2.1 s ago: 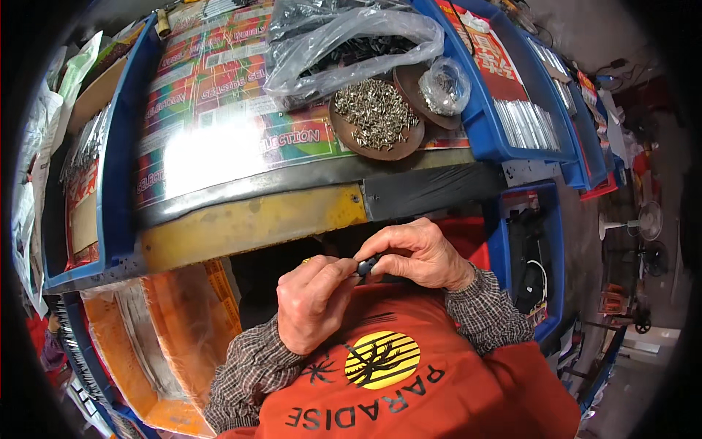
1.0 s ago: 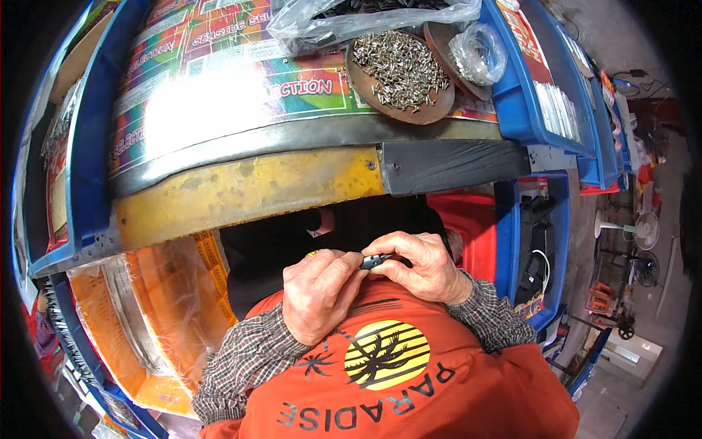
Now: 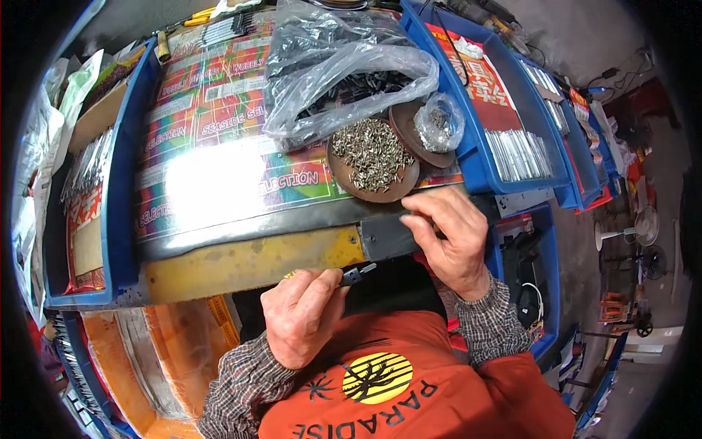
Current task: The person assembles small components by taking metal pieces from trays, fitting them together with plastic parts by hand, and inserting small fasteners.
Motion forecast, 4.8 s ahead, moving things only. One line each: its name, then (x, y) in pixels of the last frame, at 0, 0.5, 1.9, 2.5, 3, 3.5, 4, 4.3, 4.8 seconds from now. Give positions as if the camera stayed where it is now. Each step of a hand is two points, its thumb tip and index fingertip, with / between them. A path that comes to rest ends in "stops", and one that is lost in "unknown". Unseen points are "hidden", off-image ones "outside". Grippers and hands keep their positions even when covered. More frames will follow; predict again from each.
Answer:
metal compass with black plastic head: (351, 277) (347, 278) (359, 293) (356, 298) (347, 275) (346, 276) (348, 283) (350, 288) (349, 289)
left hand: (336, 289)/(339, 277) (333, 292)/(333, 279) (352, 301)/(350, 290) (341, 300)/(347, 286) (331, 289)/(334, 277) (329, 292)/(332, 278) (336, 294)/(333, 285) (342, 300)/(337, 289) (337, 301)/(340, 287)
right hand: (404, 219)/(409, 200) (400, 206)/(402, 178) (367, 288)/(369, 279) (365, 296)/(363, 280) (386, 208)/(394, 184) (383, 206)/(388, 192) (373, 257)/(376, 252) (363, 288)/(364, 278) (369, 304)/(357, 287)

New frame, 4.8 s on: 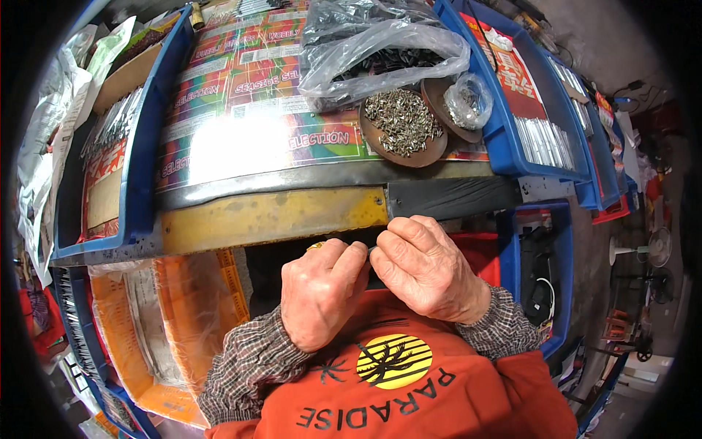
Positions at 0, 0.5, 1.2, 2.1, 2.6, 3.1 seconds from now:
metal compass with black plastic head: (370, 254) (366, 253) (364, 240) (264, 36) (268, 19) hidden
left hand: (355, 268)/(361, 252) (352, 264)/(357, 247) (348, 252)/(354, 237) (251, 43)/(255, 34) (255, 25)/(263, 20) (260, 23)/(263, 19)
right hand: (388, 271)/(379, 250) (382, 258)/(377, 242) (387, 254)/(377, 235) (388, 229)/(384, 210) (381, 236)/(378, 219) (384, 235)/(381, 217)

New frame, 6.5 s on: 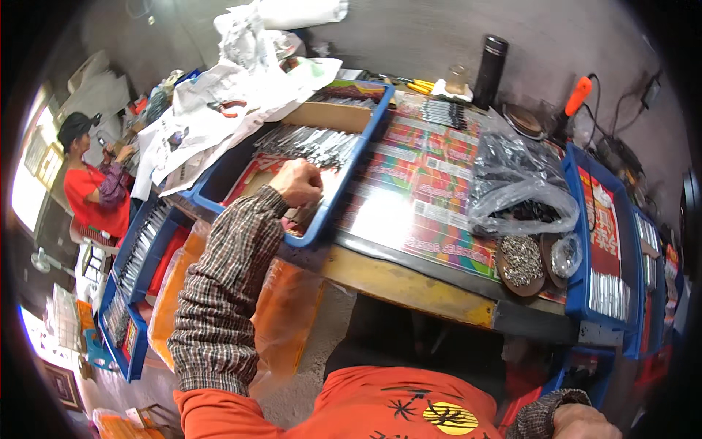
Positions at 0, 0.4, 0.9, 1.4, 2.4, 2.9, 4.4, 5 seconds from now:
silver metal compass leg with pointed tip: hidden hidden hidden hidden (466, 343) (471, 349) (469, 360) (478, 330)
flat silver metal compass leg: hidden hidden hidden hidden (539, 343) (478, 351) (479, 353) (487, 329)
left hand: (315, 193)/(315, 189) (308, 162)/(309, 157) (350, 201)/(356, 194) (401, 253)/(413, 245) (472, 337)/(470, 329) (475, 343)/(477, 339) (474, 360)/(475, 357) (481, 336)/(483, 325)

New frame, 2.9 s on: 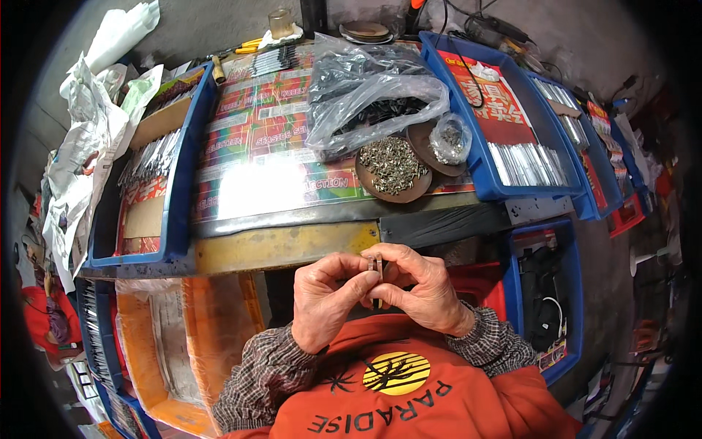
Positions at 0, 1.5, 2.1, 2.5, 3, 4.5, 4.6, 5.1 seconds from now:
silver metal compass leg with pointed tip: (371, 281) (375, 293) (370, 258) (362, 248) (341, 248) (361, 278) (365, 280) (371, 292)
flat silver metal compass leg: (380, 281) (383, 282) (381, 252) (372, 242) (352, 243) (372, 273) (376, 276) (379, 290)
black plastic compass head: hidden hidden hidden hidden hidden (385, 262) (384, 266) (383, 281)
left hand: (371, 274)/(372, 268) (382, 292)/(383, 287) (380, 263)/(375, 251) (369, 254)/(364, 242) (345, 253)/(341, 242) (361, 283)/(360, 270) (365, 286)/(364, 272) (370, 295)/(371, 282)
right hand: (370, 291)/(364, 251) (385, 277)/(376, 260) (384, 254)/(384, 244) (378, 234)/(376, 227) (378, 122)/(374, 114) (391, 259)/(385, 248) (390, 262)/(384, 251) (387, 273)/(379, 270)

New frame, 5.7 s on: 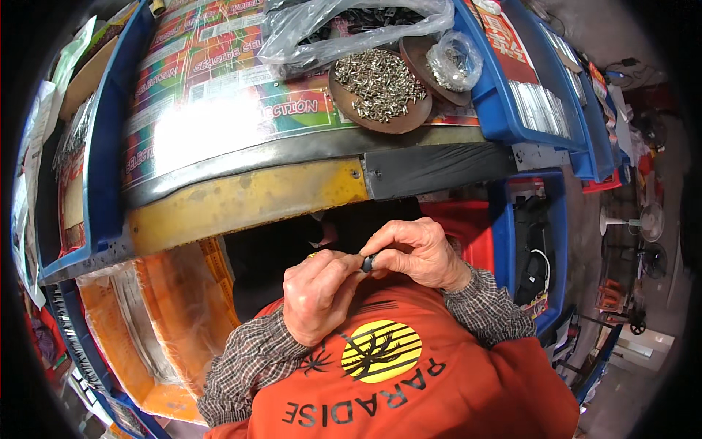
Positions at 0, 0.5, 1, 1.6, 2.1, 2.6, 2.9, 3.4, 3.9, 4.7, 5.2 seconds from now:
black plastic compass head: (369, 263) (373, 267) (373, 267) (372, 269) (371, 266) (370, 258) (370, 240) (343, 219) (344, 220) (353, 227) (358, 237)
left hand: (359, 274)/(359, 264) (361, 278)/(361, 267) (362, 278)/(359, 267) (360, 278)/(359, 266) (359, 274)/(358, 263) (357, 268)/(358, 255) (352, 252)/(356, 238) (326, 232)/(328, 216) (329, 233)/(329, 218) (336, 240)/(335, 226) (348, 247)/(346, 235)
right hand: (372, 263)/(366, 254) (373, 276)/(368, 258) (375, 272)/(371, 257) (374, 273)/(371, 260) (372, 271)/(369, 255) (371, 264)/(369, 247) (375, 246)/(375, 222) (401, 147)/(409, 113) (399, 146)/(408, 117) (416, 138)/(418, 130) (369, 228)/(374, 219)

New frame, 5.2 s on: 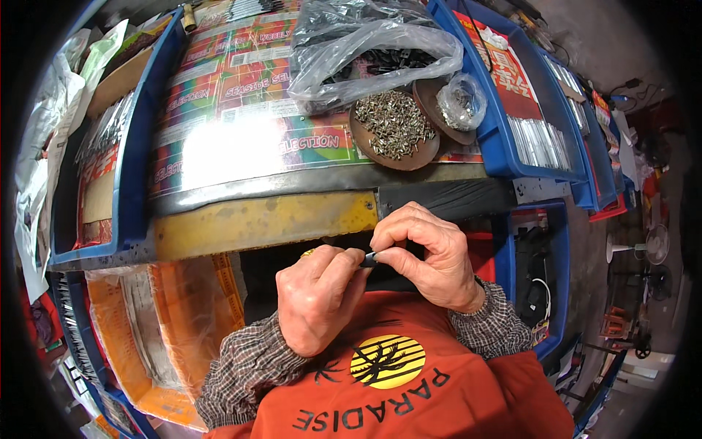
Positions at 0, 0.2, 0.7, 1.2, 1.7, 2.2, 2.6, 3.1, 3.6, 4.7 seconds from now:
black plastic compass head: (369, 260) (370, 261) (366, 266) (372, 264) (385, 254) (362, 244) (363, 244) (364, 251) (362, 258) (261, 82)
left hand: (359, 270)/(357, 258) (360, 270)/(359, 259) (351, 273)/(359, 259) (357, 272)/(366, 258) (363, 266)/(370, 250) (345, 257)/(349, 243) (345, 258)/(347, 245) (349, 263)/(347, 251) (354, 269)/(352, 255) (251, 94)/(247, 81)
right hand: (378, 252)/(383, 245) (378, 253)/(383, 246) (375, 266)/(376, 255) (379, 267)/(382, 258) (399, 229)/(403, 218) (410, 177)/(414, 151) (410, 177)/(413, 159) (389, 228)/(395, 220) (375, 258)/(376, 247) (383, 209)/(386, 194)

